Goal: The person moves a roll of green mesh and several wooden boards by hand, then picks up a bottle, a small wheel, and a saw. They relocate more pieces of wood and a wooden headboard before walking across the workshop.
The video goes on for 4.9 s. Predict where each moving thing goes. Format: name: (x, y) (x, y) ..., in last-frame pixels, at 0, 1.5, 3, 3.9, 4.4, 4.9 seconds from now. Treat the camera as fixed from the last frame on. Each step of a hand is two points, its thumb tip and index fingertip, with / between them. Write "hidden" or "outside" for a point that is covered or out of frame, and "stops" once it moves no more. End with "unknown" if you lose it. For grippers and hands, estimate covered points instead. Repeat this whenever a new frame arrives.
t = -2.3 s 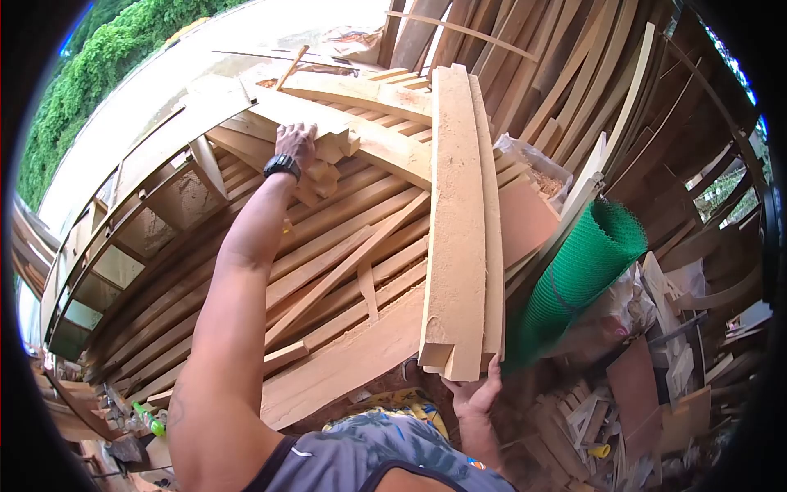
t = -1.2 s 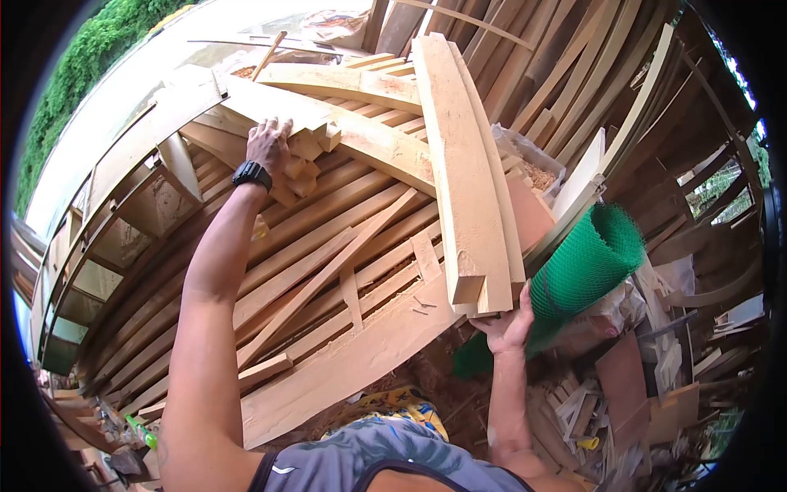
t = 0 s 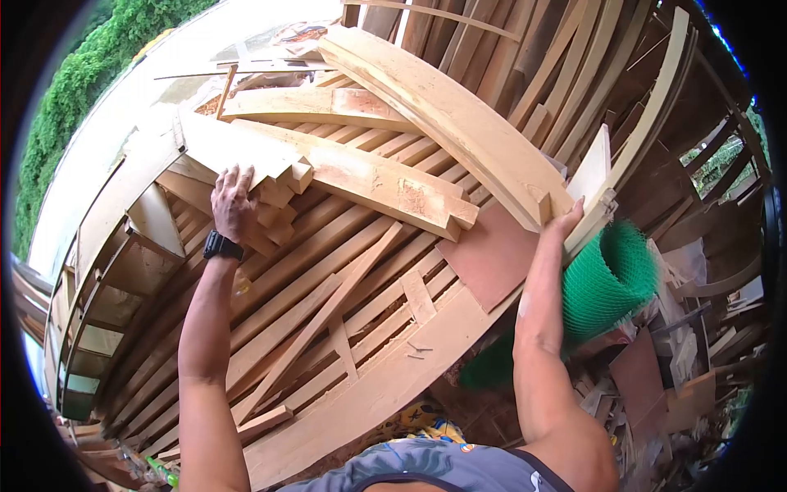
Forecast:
pair of curved wooden boards: (453, 117) (371, 90) (371, 77) stops
wide pale wooden board: (240, 148) (234, 145) (279, 163) (425, 232) (393, 201) (388, 179)
left hand: (255, 189)/(249, 166) (260, 183)/(259, 161) (389, 197)/(362, 187) (436, 251)/(423, 242) (375, 190)/(371, 189) (348, 153)/(351, 157)
right hand: (584, 199)/(568, 186) (527, 92)/(520, 88) (425, 201)/(411, 193) (602, 358)/(579, 340) (547, 293)/(542, 290) (525, 230)/(529, 230)

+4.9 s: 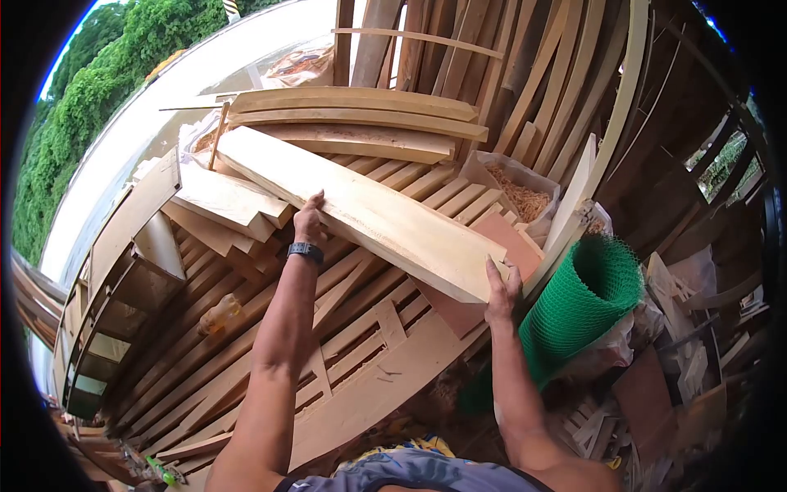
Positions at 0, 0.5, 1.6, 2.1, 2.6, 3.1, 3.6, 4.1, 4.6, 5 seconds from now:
wide pale wooden board: (363, 212) (366, 196) (366, 197) (361, 191) (355, 202) (356, 209) (353, 227) (334, 222) stops
left hand: (322, 190)/(327, 193) (326, 207)/(317, 207) (315, 167)/(303, 161) (286, 212)/(282, 200) (319, 219)/(310, 193) (370, 182)/(355, 180) (356, 182)/(348, 179) (355, 183)/(348, 174) stops
right hand: (491, 259)/(499, 258) (487, 220)/(494, 224) (478, 215)/(484, 217) (481, 212)/(484, 219) (474, 236)/(476, 242) (475, 232)/(478, 242) (471, 232)/(487, 231) (475, 96)/(490, 107) (405, 85)/(408, 87) (374, 82)/(384, 86)

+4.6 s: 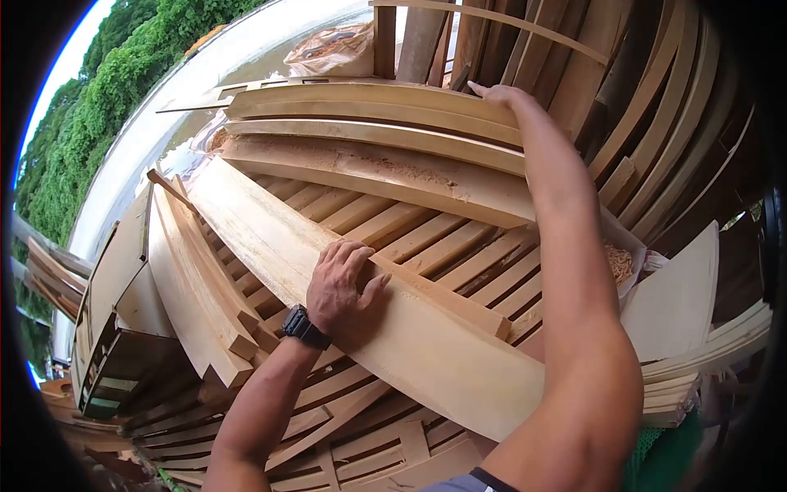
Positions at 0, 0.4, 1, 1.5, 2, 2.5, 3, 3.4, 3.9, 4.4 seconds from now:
pair of curved wooden boards: (387, 117) (392, 118) (397, 120) (411, 124) (414, 123) (412, 145) (397, 151) (403, 139) (401, 132) (387, 127)
left hand: (381, 276)/(370, 251) (382, 276)/(369, 251) (382, 275)/(364, 248) (369, 79)/(361, 62) (381, 82)/(375, 78) (372, 97)/(368, 96) (426, 248)/(372, 205) (424, 253)/(379, 196) (420, 251)/(389, 207) (358, 451)/(337, 433)
right hand: (471, 87)/(474, 88) (424, 77)/(438, 82) (396, 83)/(420, 83) (387, 93)/(417, 75) (417, 68)/(429, 77) (414, 95)/(419, 105) (407, 101)/(414, 104) (423, 103)/(443, 107) (392, 144)/(417, 112) (374, 330)/(394, 286)

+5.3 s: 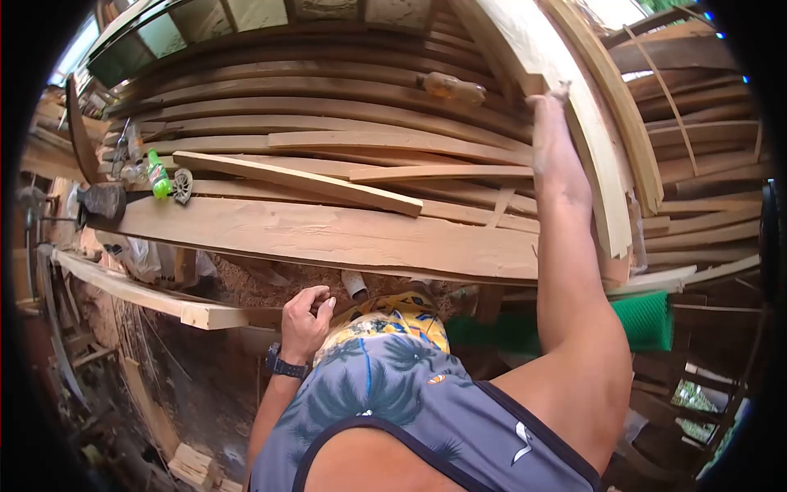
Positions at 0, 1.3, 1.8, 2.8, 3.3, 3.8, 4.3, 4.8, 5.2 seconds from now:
green plastic bottle: (157, 176) (157, 176) (157, 176) (141, 173) (175, 177) (297, 329) (339, 307) (297, 272) (297, 272)
clear plastic bottle with orange label: (133, 145) (133, 145) (133, 145) (138, 140) (125, 187) (287, 312) (345, 286) (322, 267) hidden
left hand: (330, 300)/(326, 290) (328, 327)/(316, 319) (178, 260)/(167, 251) (143, 150)/(136, 160) (126, 223)/(134, 214) (300, 345)/(299, 341) (349, 289)/(349, 293) (337, 293)/(334, 292) (166, 232)/(166, 225)
right hand: (572, 79)/(553, 81) (437, 269)/(414, 226) (400, 254)/(396, 218) (147, 193)/(154, 166) (197, 202)/(203, 177) (350, 328)/(342, 306) (357, 292)/(362, 290) (360, 313)/(360, 303) (270, 217)/(258, 197)

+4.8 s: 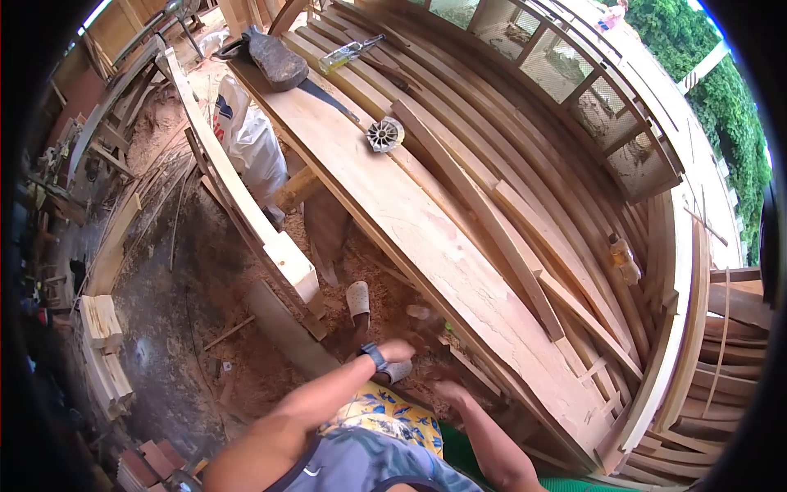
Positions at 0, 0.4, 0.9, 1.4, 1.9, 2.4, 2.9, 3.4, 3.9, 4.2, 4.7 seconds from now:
small spoked wheel: (384, 135) (384, 135) (390, 130) (410, 143) (417, 168) (487, 208) (463, 208) (431, 209) (384, 192) (384, 171) (473, 212)
bunch of thin wooden strips: (510, 228) (510, 228) (508, 224) (556, 271) (566, 279) (598, 247) (603, 249) (596, 172) (523, 94) (503, 94) (503, 94)
left hand: (421, 348)/(414, 343) (363, 161)/(359, 153) (393, 142)/(399, 106) (412, 160)/(425, 120) (422, 192)/(435, 142) (487, 238)/(509, 183) (472, 238)/(482, 179) (451, 235)/(437, 180) (406, 213)/(391, 158) (402, 191)/(391, 138) (475, 228)/(487, 166)
right hand: (425, 378)/(427, 369) (475, 255)/(477, 228) (515, 229)/(519, 214) (582, 305)/(590, 264) (582, 301)/(589, 285) (613, 274)/(612, 263) (622, 288)/(616, 275) (605, 185)/(608, 179) (521, 96)/(526, 81) (493, 107)/(503, 84) (475, 217)/(471, 200)

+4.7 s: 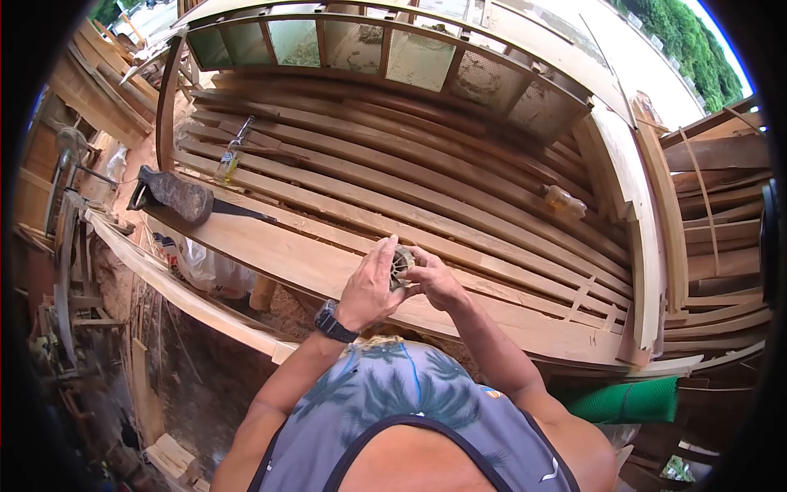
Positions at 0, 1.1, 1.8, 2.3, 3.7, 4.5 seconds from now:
clear glass bottle: (234, 153) (234, 153) (234, 153) (234, 153) (226, 165) (213, 180)
left hand: (405, 287)/(390, 234) (262, 301)/(234, 284) (215, 327)/(202, 317) (206, 303)/(199, 293) (235, 176)/(225, 175) (227, 191)/(214, 186)
right hand: (403, 271)/(395, 251) (431, 27)/(428, 5) (279, 160)/(262, 140) (277, 167)/(264, 144) (283, 158)/(293, 157) (269, 152)/(277, 153)

